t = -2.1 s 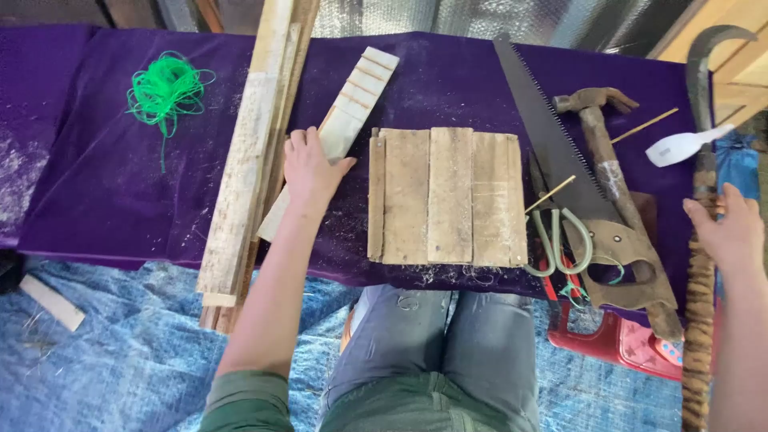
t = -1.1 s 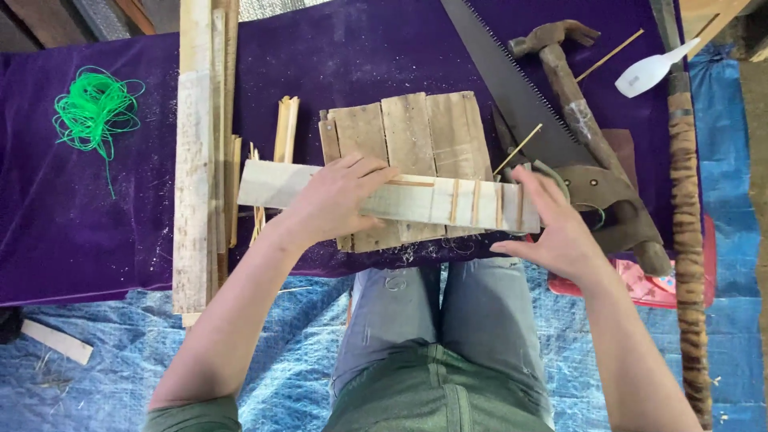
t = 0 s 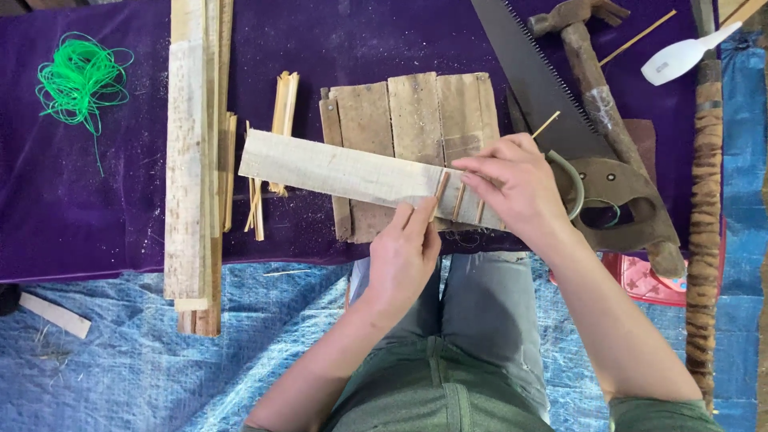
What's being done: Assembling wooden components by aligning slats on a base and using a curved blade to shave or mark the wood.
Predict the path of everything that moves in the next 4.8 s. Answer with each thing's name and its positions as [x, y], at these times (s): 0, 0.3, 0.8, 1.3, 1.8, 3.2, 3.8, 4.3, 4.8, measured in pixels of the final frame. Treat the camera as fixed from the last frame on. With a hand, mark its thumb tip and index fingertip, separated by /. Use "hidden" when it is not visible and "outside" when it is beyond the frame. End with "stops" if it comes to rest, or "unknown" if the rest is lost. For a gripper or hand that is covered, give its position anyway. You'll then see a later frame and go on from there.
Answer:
left hand: [429, 227]/[436, 202] [429, 223]/[436, 197] [434, 225]/[439, 199] [426, 234]/[422, 211] [433, 227]/[438, 210] [427, 231]/[427, 225] [426, 222]/[425, 221] [422, 221]/[423, 215] [422, 209]/[431, 184]
right hand: [463, 175]/[457, 165] [450, 170]/[446, 165] [445, 172]/[445, 164] [446, 173]/[446, 164] [477, 136]/[472, 136] [445, 171]/[446, 163] stops

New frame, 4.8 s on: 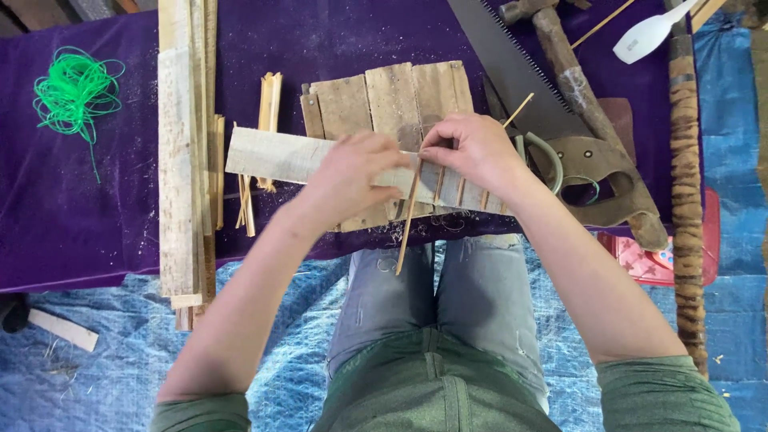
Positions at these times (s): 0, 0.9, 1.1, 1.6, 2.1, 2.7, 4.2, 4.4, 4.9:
pale wooden plank with cross slats: [374, 172] [378, 170] [377, 177] [379, 189] [383, 190] [391, 200] [412, 209] stops
thin bamboo stick: [409, 216] [410, 214] [420, 213] [433, 194] [431, 191] [441, 173] [451, 169] stops
hand saw with wooden handle: [540, 108] [540, 108] [540, 108] [540, 108] [540, 108] [540, 108] [540, 108] [530, 107] [526, 117]
left hand: [403, 193]/[411, 167] [391, 200]/[427, 180] [401, 205]/[431, 180] [408, 206]/[412, 167] [406, 209]/[408, 166] [417, 197]/[404, 155] [441, 204]/[415, 156] [438, 207]/[415, 157] [433, 201]/[412, 157]
right hand: [422, 155]/[424, 150] [525, 146]/[524, 125] [534, 172]/[528, 188] [472, 82]/[479, 100] [470, 190]/[474, 172] [461, 181]/[455, 170] [565, 201]/[584, 146] [568, 209]/[585, 135] [591, 206]/[576, 166]

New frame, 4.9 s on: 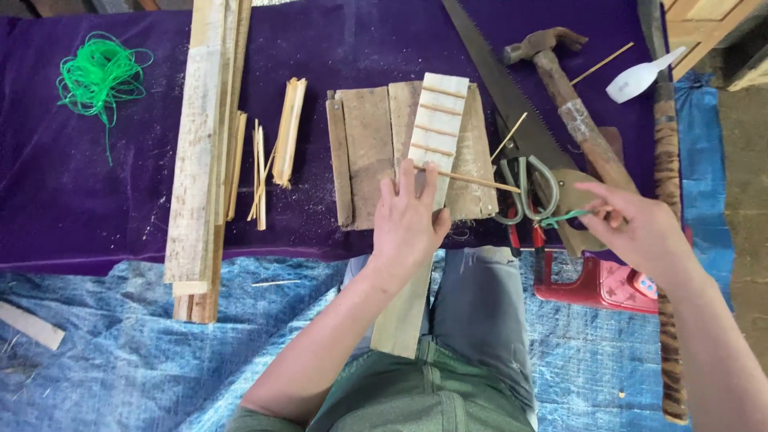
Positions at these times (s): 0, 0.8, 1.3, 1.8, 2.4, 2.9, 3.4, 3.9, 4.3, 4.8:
pale wooden plank with cross slats: [421, 214] [417, 216] [423, 215] [424, 216] [441, 214] stops
thin bamboo stick: [466, 179] [459, 174] [458, 172] [455, 171] [459, 169] [470, 164] [470, 165] [474, 164] stops
hand saw with wooden handle: [535, 137] [550, 134] [584, 128] [513, 168] [506, 167] [488, 181] stops
left hand: [443, 208]/[428, 165] [446, 211]/[421, 164] [447, 209]/[424, 167] [449, 215]/[423, 164] [445, 217]/[431, 166] [443, 204]/[437, 166] [448, 217]/[410, 147] [429, 173]/[432, 166] [424, 175]/[427, 170] [423, 197]/[426, 170]
right hand: [587, 223]/[574, 186] [594, 238]/[591, 181] [619, 249]/[634, 189] [567, 304]/[573, 246] [559, 301]/[565, 247] [536, 330]/[548, 277] [535, 330]/[544, 282] [533, 330]/[542, 284] stops

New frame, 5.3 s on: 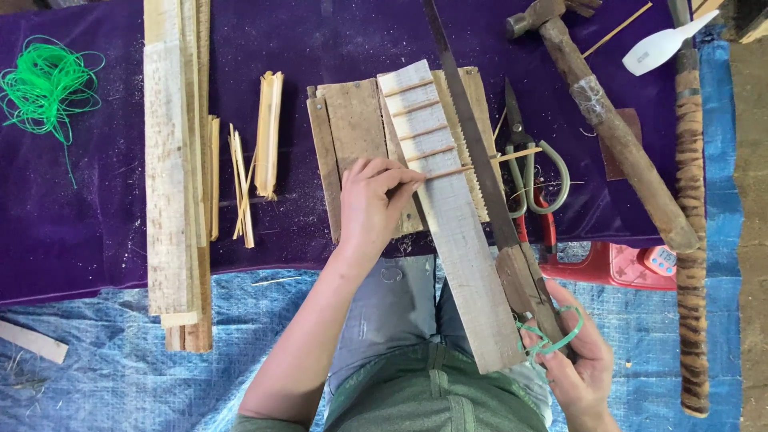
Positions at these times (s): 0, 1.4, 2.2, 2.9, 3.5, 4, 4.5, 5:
hand saw with wooden handle: [490, 184] [487, 185] [492, 184] [489, 188] [482, 195] stops
left hand: [414, 180]/[422, 178] [411, 182]/[421, 182] [479, 226]/[451, 180] [456, 219]/[448, 172] [449, 216]/[447, 167] [453, 217]/[451, 169] [453, 216]/[449, 171] [457, 227]/[449, 171]
right hand: [545, 342]/[555, 290] [541, 346]/[552, 290] [545, 344]/[554, 285] [539, 341]/[551, 289] [533, 358]/[544, 303] [545, 362]/[554, 307] stops

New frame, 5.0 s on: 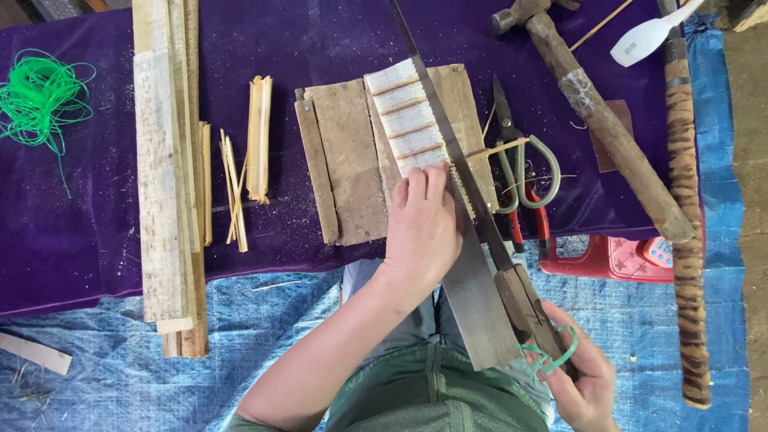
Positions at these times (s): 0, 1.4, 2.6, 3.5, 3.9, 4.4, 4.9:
pale wooden plank with cross slats: [439, 214] [444, 211] [446, 209] [446, 209] [446, 209] [446, 209] [423, 206]
thin bamboo stick: [472, 155] [471, 154] [452, 160] [454, 161] [455, 163] [459, 164] [460, 167]
hand saw with wooden handle: [472, 192] [554, 103] [540, 97] stops
left hand: [451, 223]/[440, 167] [463, 205]/[439, 163] [435, 218]/[396, 164] [431, 212]/[412, 177] [434, 212]/[407, 171] [435, 247]/[403, 212] [427, 290]/[422, 260]
right hand: [542, 357]/[549, 304] [575, 207]/[595, 151] [455, 160]/[454, 158] [459, 162]/[454, 162] [458, 167]/[456, 164] stops

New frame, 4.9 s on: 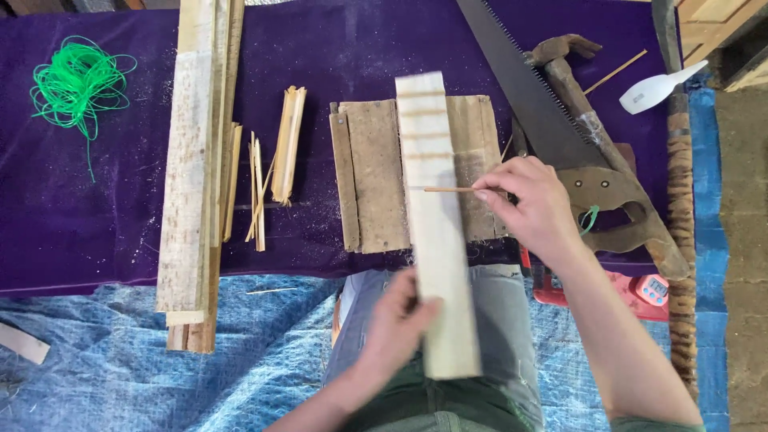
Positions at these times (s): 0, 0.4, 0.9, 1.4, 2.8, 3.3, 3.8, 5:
pale wooden plank with cross slats: [437, 223] [385, 193] stops
thin bamboo stick: [479, 190] [480, 219] [477, 252] [502, 241] [461, 210] [456, 209] [456, 221] [480, 233]
curved billhook blade with long wrapped handle: [679, 168] [679, 168] [679, 168] [679, 168] [737, 408] [642, 292] [523, 337] [463, 317]
left hand: [437, 304]/[434, 274] [354, 268]/[334, 231] [468, 265]/[469, 258] [479, 260]/[479, 258] [443, 238]/[452, 237] [436, 243]/[456, 237] [431, 264]/[445, 244] [421, 284]/[424, 299]
right hand: [481, 192]/[476, 187] [482, 220]/[479, 217] [486, 257]/[487, 253] [545, 228]/[540, 216] outside [651, 330]/[619, 269] [517, 358]/[488, 286] [458, 321]/[454, 252]

